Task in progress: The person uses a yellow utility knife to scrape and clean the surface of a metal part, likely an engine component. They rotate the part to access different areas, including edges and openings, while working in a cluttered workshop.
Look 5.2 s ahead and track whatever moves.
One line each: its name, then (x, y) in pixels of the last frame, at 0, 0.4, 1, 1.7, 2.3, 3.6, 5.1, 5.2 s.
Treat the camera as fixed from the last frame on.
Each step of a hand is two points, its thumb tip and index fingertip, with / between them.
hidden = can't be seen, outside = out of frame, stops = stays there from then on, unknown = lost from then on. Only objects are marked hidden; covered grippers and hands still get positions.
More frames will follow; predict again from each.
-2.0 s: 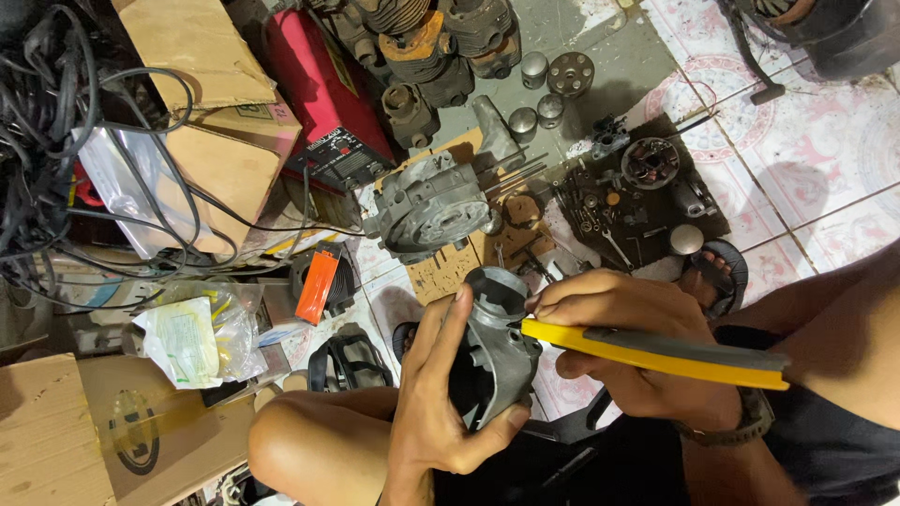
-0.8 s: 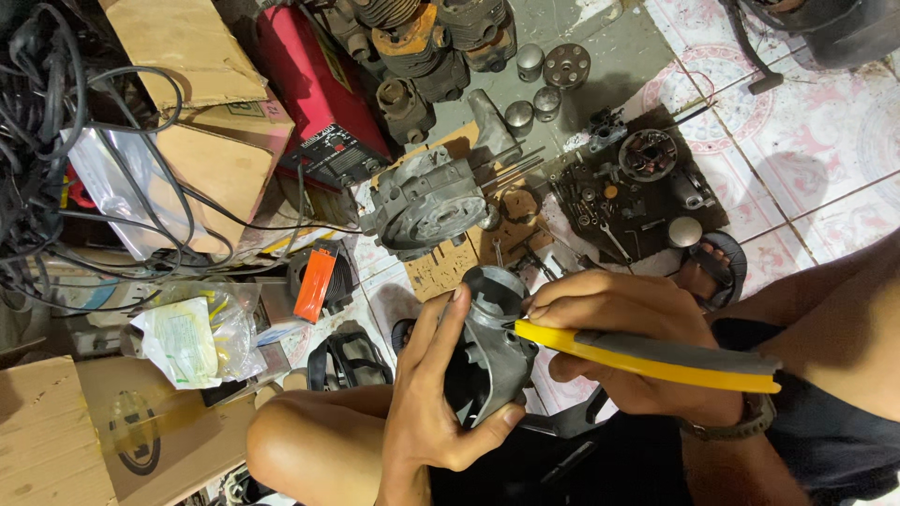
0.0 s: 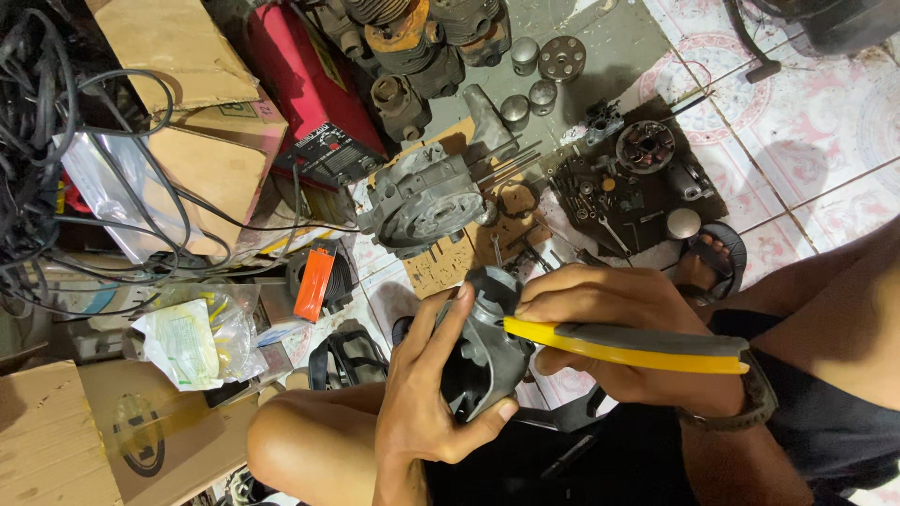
yellow utility knife: (626, 344) (629, 344) (628, 343) (677, 364) (663, 391) (630, 347) (638, 252) (627, 259)
gray metal housing with round opening: (487, 347) (487, 346) (492, 351) (485, 346) (469, 351) (464, 344) (452, 329) (452, 329)
left hand: (510, 408)/(470, 293) (510, 412)/(473, 296) (514, 413)/(482, 299) (512, 402)/(465, 317) (493, 395)/(423, 321) (481, 385)/(446, 315) (474, 369)/(433, 301) (475, 368)/(432, 300)
right hand: (540, 366)/(530, 327) (544, 369)/(530, 330) (549, 366)/(537, 349) (576, 385)/(555, 343) (566, 410)/(537, 365) (561, 357)/(531, 348) (562, 301)/(557, 279) (548, 314)/(549, 281)

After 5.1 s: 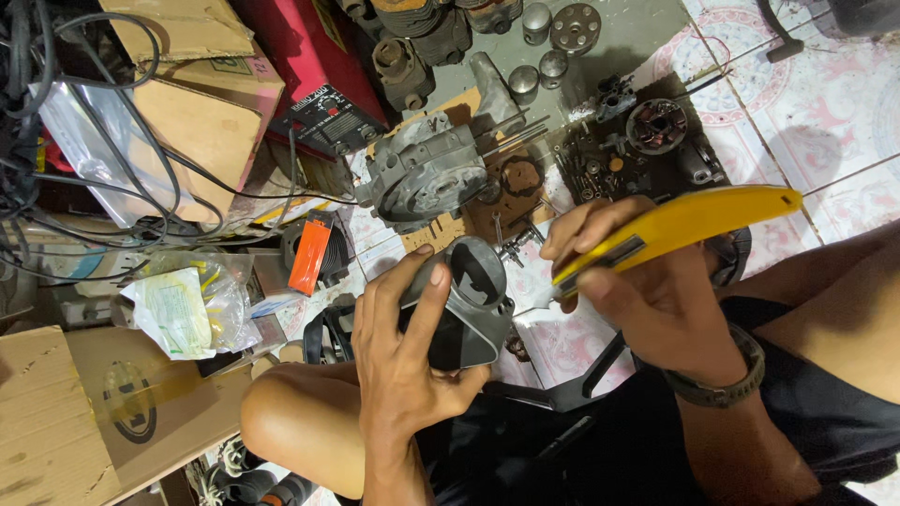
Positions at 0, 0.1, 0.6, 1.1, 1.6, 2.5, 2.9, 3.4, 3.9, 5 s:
yellow utility knife: (675, 228) (662, 235) (624, 255) (625, 275) (589, 280) (525, 300) (532, 299) (548, 292) (547, 286) (553, 269)
gray metal housing with round opening: (461, 306) (462, 306) (464, 302) (461, 301) (443, 318) (403, 353) (410, 344) (413, 343) (422, 329) (426, 316)
left hand: (482, 349)/(443, 276) (483, 347)/(442, 274) (488, 343)/(447, 270) (486, 344)/(439, 269) (476, 366)/(421, 285) (440, 396)/(379, 322) (443, 389)/(388, 313) (450, 388)/(387, 312) (455, 379)/(394, 298) (459, 364)/(406, 284)
right hand: (587, 280)/(581, 255) (570, 293)/(573, 257) (538, 299)/(541, 270) (533, 301)/(544, 269) (509, 309)/(513, 291) (460, 337)/(450, 322) (466, 335)/(460, 325) (473, 327)/(479, 303) (479, 314)/(476, 300) (488, 299)/(491, 278)

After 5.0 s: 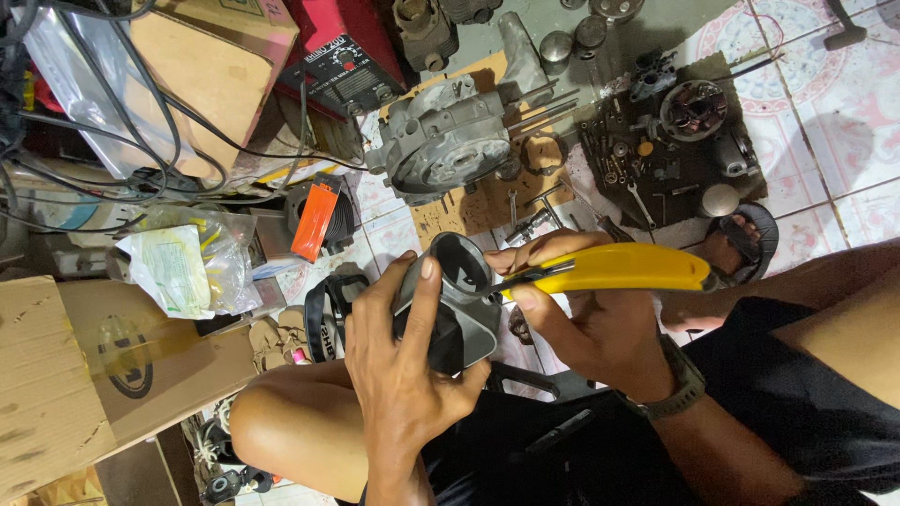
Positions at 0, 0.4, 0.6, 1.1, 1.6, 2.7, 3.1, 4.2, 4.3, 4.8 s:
yellow utility knife: (603, 267) (603, 268) (607, 267) (610, 275) (624, 270) (693, 304) (675, 370) (640, 346) (643, 349) (658, 347)
gray metal housing with round opening: (450, 304) (452, 301) (453, 302) (453, 305) (456, 306) (463, 327) (475, 330) (476, 325) (475, 327) (481, 335)
left hand: (480, 357)/(433, 269) (486, 355)/(437, 268) (482, 357)/(436, 269) (484, 355)/(438, 269) (490, 353)/(438, 272) (499, 390)/(406, 283) (500, 402)/(420, 263) (490, 387)/(441, 245) (487, 389)/(443, 244) (484, 391)/(458, 239)
right hand: (526, 294)/(530, 270) (525, 291)/(516, 270) (526, 294)/(525, 269) (525, 297)/(532, 271) (536, 297)/(549, 269) (576, 339)/(588, 293) (558, 362)/(559, 333) (533, 346)/(536, 312) (533, 352)/(534, 318) (547, 347)/(548, 317)

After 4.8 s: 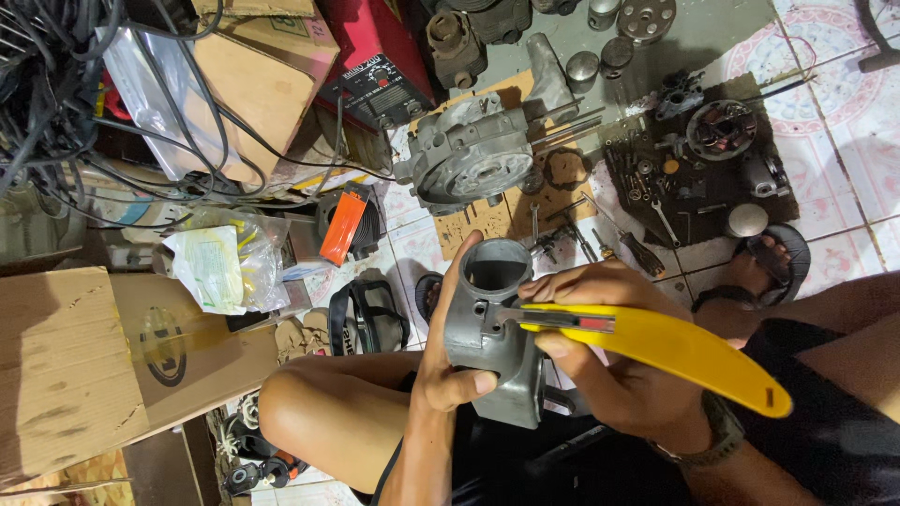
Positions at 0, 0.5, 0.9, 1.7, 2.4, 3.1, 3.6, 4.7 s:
yellow utility knife: (655, 343) (627, 359) (622, 362) (648, 389) (620, 398) (601, 378) (624, 366) (634, 346)
gray metal housing with round opening: (491, 330) (489, 332) (493, 332) (494, 364) (492, 355) (495, 350) (500, 348) (505, 343)
left hand: (490, 381)/(474, 241) (486, 380)/(476, 241) (490, 379)/(480, 242) (462, 399)/(507, 255) (470, 376)/(504, 251) (478, 364)/(497, 256) (487, 365)/(502, 250) (497, 359)/(500, 248)
right hand: (550, 340)/(552, 312) (527, 354)/(532, 317) (526, 358)/(526, 325) (541, 374)/(546, 342) (522, 376)/(526, 347) (524, 354)/(518, 317) (547, 348)/(532, 310) (551, 337)/(536, 299)

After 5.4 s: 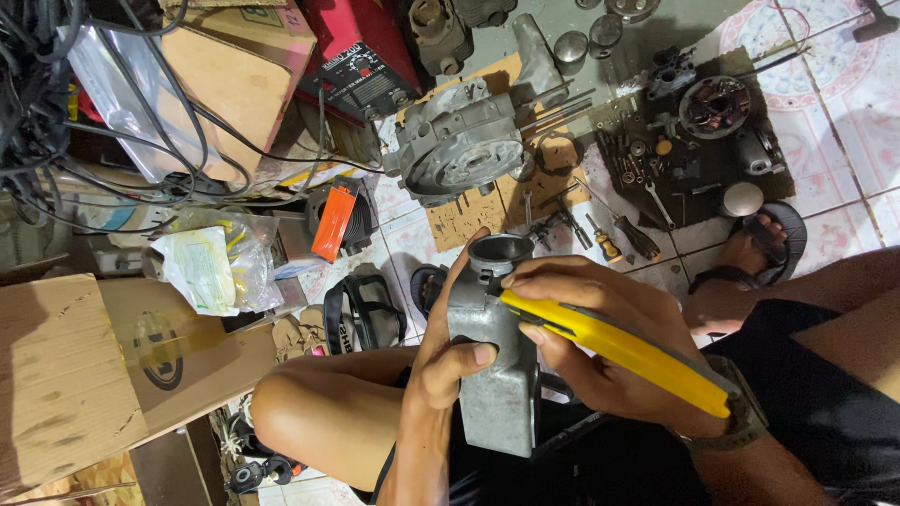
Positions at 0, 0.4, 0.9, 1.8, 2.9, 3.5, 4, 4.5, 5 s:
yellow utility knife: (619, 344) (622, 342) (624, 342) (628, 339) (637, 338) (670, 304) (683, 307) (660, 336) (660, 344)
gray metal housing with round opening: (492, 343) (494, 343) (495, 341) (495, 339) (494, 331) (491, 320) (482, 308) stops
left hand: (486, 359)/(485, 243) (487, 359)/(486, 243) (489, 359)/(486, 243) (492, 360)/(481, 239) (497, 364)/(476, 233) (502, 365)/(459, 233) (504, 371)/(436, 249) stops
right hand: (542, 342)/(522, 295) (544, 338)/(524, 297) (546, 341)/(524, 300) (546, 341)/(524, 303) (548, 344)/(527, 310) (560, 342)/(539, 301) (576, 344)/(558, 301) (551, 356)/(532, 317) (550, 355)/(534, 317)

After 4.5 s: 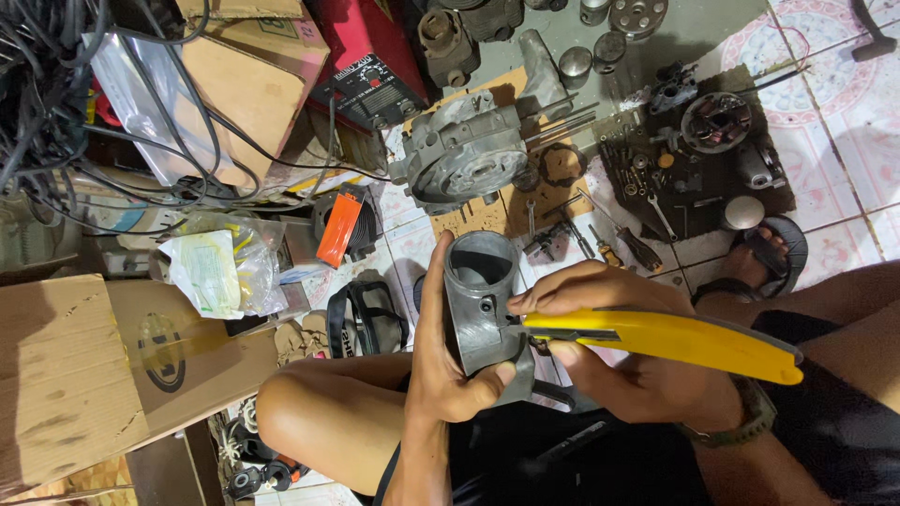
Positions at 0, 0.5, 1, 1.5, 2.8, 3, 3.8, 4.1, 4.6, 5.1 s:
yellow utility knife: (661, 336) (662, 344) (657, 346) (653, 358) (664, 329) (652, 341) (627, 341) (633, 338) (630, 341) (682, 310)
gray metal housing with round opening: (485, 318) (488, 317) (489, 318) (491, 318) (493, 317) (493, 318) (493, 318) (497, 318) (498, 320) (508, 349)
left hand: (504, 370)/(443, 247) (507, 366)/(444, 247) (507, 363)/(447, 241) (508, 360)/(448, 241) (513, 354)/(451, 239) (514, 352)/(451, 236) (515, 354)/(452, 238) (517, 353)/(455, 237) (518, 354)/(459, 240) (490, 379)/(494, 244)
right hand: (556, 355)/(537, 318) (555, 355)/(539, 317) (550, 356)/(536, 320) (553, 357)/(540, 320) (558, 334)/(546, 307) (549, 348)/(540, 309) (535, 355)/(519, 317) (536, 354)/(526, 317) (532, 354)/(520, 317) (579, 334)/(571, 290)

